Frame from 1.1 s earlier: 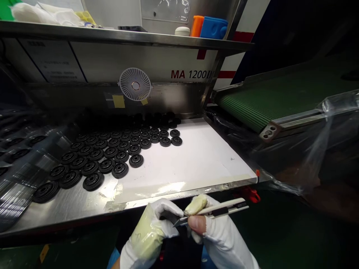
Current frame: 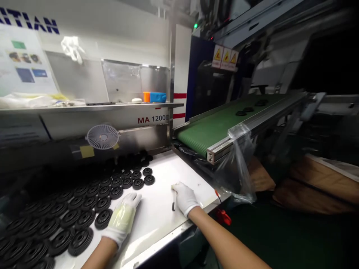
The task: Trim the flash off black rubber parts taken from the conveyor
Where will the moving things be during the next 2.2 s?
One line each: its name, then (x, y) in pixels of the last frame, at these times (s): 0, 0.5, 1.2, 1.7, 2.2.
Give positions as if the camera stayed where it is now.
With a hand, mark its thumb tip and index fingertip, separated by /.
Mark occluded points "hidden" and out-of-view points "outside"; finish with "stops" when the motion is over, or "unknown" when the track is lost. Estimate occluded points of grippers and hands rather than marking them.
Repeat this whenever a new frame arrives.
left hand: (137, 205)/(143, 195) (132, 192)/(148, 186) (166, 229)/(187, 218) (175, 219)/(193, 216) (183, 223)/(196, 215)
right hand: (174, 189)/(172, 189) (204, 237)/(205, 245) (225, 249)/(213, 226) (218, 214)/(212, 206) (196, 217)/(192, 206)

